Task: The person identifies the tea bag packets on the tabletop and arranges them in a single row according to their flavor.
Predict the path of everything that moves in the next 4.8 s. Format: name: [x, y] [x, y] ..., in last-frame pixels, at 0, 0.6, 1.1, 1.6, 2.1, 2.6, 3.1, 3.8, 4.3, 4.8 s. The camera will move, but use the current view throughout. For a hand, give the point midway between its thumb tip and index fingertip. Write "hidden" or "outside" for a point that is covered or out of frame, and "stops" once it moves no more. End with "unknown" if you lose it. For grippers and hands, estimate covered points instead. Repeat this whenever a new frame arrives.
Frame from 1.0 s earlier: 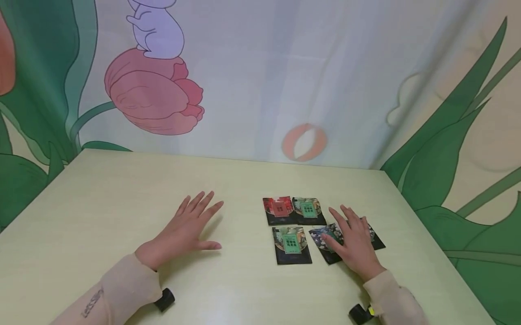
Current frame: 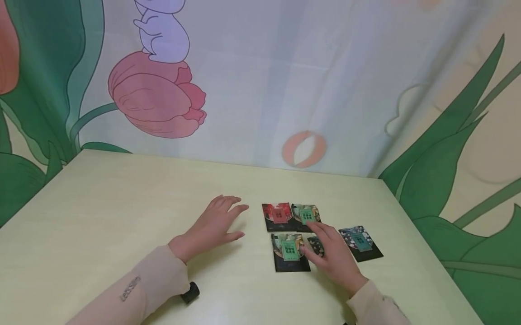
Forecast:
red and black tea packet: [278, 217] [278, 217] [280, 217] [280, 217] [277, 218] [271, 217] [262, 217] [253, 221] [248, 224] [243, 227]
left hand: [247, 215] [262, 217] [272, 219] [274, 220] [273, 220] [267, 219] [259, 219] [250, 223] [246, 225] [238, 230]
right hand: [300, 230] [281, 251] stops

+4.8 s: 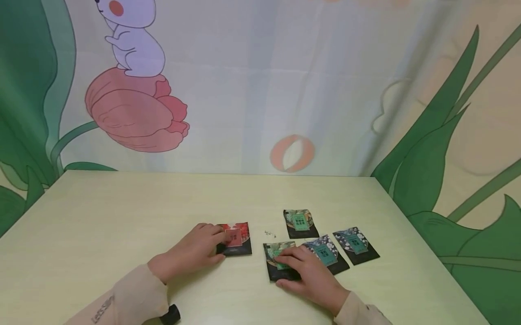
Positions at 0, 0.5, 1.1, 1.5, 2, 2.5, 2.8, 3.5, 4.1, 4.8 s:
red and black tea packet: [234, 238] [228, 244] [220, 252] [216, 257] [210, 262] stops
light green and black tea packet: [282, 261] [282, 261] [282, 261] [282, 261] [282, 261] [281, 260] [277, 260] [266, 259] [258, 258] [251, 258]
left hand: [230, 241] [223, 246] [216, 255] [212, 260] [206, 266] stops
right hand: [273, 262] [273, 262] [273, 261] [273, 261] [273, 262] [272, 260] [267, 260] [257, 258] [248, 257] [239, 258]

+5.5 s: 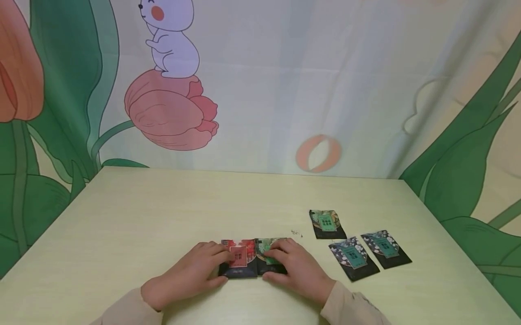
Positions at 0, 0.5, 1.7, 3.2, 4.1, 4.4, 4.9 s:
light green and black tea packet: [327, 224] [327, 224] [326, 224] [311, 230] [306, 239] [306, 243] [307, 248]
right hand: [263, 256] [272, 247] [320, 224] [307, 230] [302, 239] [302, 242] [304, 248]

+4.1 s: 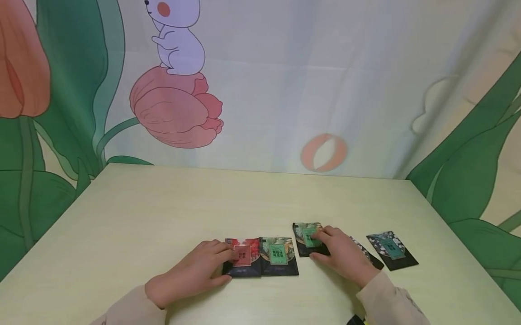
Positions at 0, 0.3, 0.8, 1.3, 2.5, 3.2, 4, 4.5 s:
light green and black tea packet: [310, 239] [311, 243] [311, 248] [311, 254] stops
right hand: [307, 239] [307, 242] [308, 248] [307, 254] [334, 250] [350, 249] [345, 259] [344, 254]

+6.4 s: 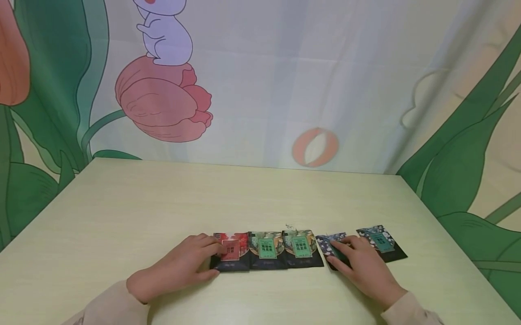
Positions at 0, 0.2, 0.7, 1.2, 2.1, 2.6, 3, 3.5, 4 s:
right hand: [324, 243] [323, 244] [321, 241] [324, 240] [356, 230] [364, 233] [364, 236] [361, 236] [359, 238]

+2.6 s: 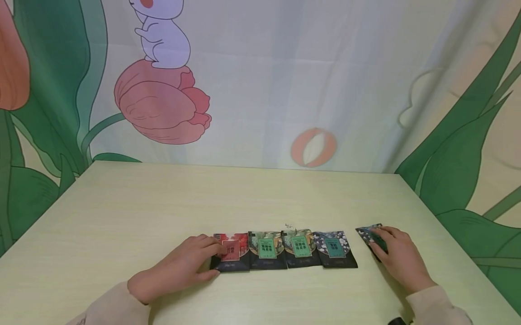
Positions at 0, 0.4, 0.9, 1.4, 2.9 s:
teal floral tea packet: [380, 243] [379, 243] [375, 245] [372, 246] [367, 248]
right hand: [363, 232] [363, 234] [361, 235] [358, 236] [351, 238]

